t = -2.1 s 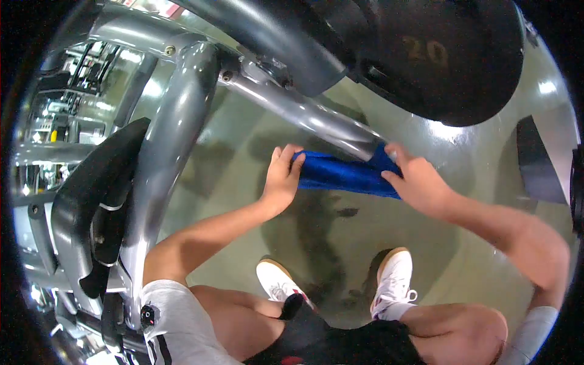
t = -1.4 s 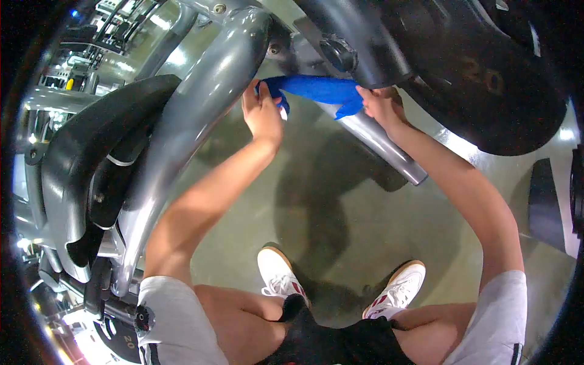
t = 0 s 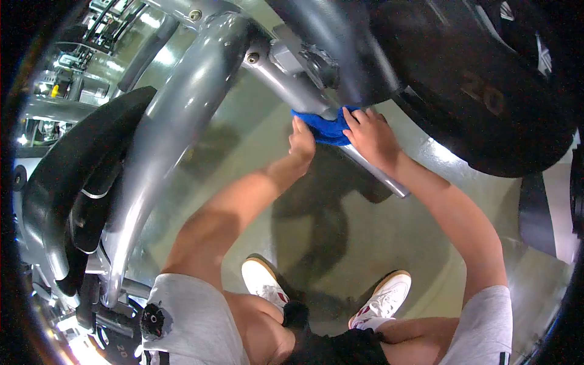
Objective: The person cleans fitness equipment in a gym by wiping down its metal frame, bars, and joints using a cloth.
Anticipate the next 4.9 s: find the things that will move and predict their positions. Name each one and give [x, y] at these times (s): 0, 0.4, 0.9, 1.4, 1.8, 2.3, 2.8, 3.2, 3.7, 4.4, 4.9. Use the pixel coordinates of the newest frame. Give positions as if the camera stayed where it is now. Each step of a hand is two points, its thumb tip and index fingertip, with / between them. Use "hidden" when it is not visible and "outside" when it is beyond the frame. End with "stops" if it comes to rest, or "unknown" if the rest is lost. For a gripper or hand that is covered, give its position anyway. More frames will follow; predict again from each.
blue cleaning cloth: [327, 129] [365, 164] [381, 179] [337, 166] [364, 161] [320, 86] [337, 98] [347, 107] [391, 176] [389, 187] [326, 165]
left hand: [296, 116]/[297, 118] [346, 151]/[332, 153] [367, 165]/[365, 162] [324, 137]/[340, 148] [322, 175]/[320, 172] [289, 82]/[264, 77] [299, 94]/[274, 83] [302, 97]/[277, 86] [311, 123]/[281, 106] [346, 155]/[350, 163] [319, 145]/[316, 136]
right hand: [346, 132]/[347, 111] [387, 171]/[384, 156] [394, 177]/[397, 164] [366, 147]/[359, 151] [363, 157]/[364, 149] [325, 79]/[331, 63] [329, 75]/[331, 53] [348, 119]/[350, 102] [412, 193]/[392, 177] [410, 182]/[405, 182] [369, 171]/[360, 155]

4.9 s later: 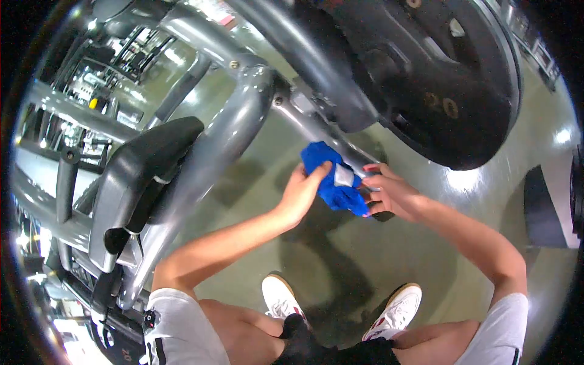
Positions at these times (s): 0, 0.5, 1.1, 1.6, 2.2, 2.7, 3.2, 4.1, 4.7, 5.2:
blue cleaning cloth: [334, 180] [296, 92] [301, 97] [286, 106] [326, 132] [353, 168] [329, 105] [360, 79] [235, 23] [327, 99]
left hand: [328, 164]/[326, 160] [308, 101]/[297, 100] [308, 127]/[293, 89] [298, 114]/[273, 103] [326, 150]/[321, 122] [349, 175]/[348, 158] [290, 98]/[295, 89] [350, 116]/[322, 76] [237, 38]/[218, 32] [309, 128]/[320, 89]
right hand: [366, 180]/[360, 172] [355, 205]/[351, 205] [359, 217]/[356, 217] [361, 220]/[359, 221] [368, 223]/[365, 223] [355, 178]/[359, 152] [341, 116]/[328, 87] [369, 72]/[373, 58] [351, 69]/[333, 61] [357, 83]/[336, 76]

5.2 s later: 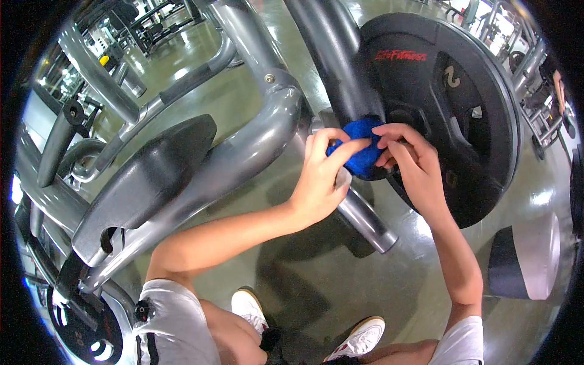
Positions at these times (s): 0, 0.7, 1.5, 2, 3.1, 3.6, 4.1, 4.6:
blue cleaning cloth: [360, 148] [350, 133] [368, 140] [307, 61] [325, 106] [328, 90] [408, 139] [361, 37]
left hand: [335, 168]/[358, 137] [332, 149]/[344, 121] [355, 153]/[369, 135] [312, 65]/[291, 43] [322, 119]/[323, 87] [328, 105]/[328, 75] [396, 168]/[410, 111] [346, 105]/[344, 73]
right hand: [393, 144]/[377, 131] [390, 149]/[378, 140] [405, 158]/[393, 153] [407, 164]/[400, 159] [390, 157]/[380, 153] [377, 167]/[369, 158] [413, 134]/[406, 120] [363, 57]/[366, 31]

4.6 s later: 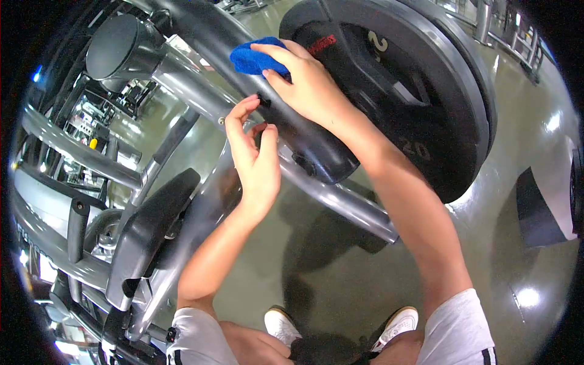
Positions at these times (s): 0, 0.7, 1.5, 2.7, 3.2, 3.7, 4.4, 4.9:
blue cleaning cloth: [258, 57] [364, 192] [360, 130] [352, 125] [365, 180] [361, 163] [370, 96] [342, 98]
left hand: [271, 127]/[254, 101] [309, 138]/[316, 113] [321, 143]/[318, 118] [320, 144]/[320, 120] [319, 143]/[321, 121] [320, 142]/[323, 121] [321, 143]/[318, 121] [323, 145]/[315, 126]
right hand: [269, 74]/[261, 49] [374, 197]/[365, 189] [370, 158]/[358, 127] [367, 150]/[350, 122] [377, 162]/[373, 152] [359, 142]/[348, 140] [379, 86]/[372, 51] [351, 133]/[341, 102]

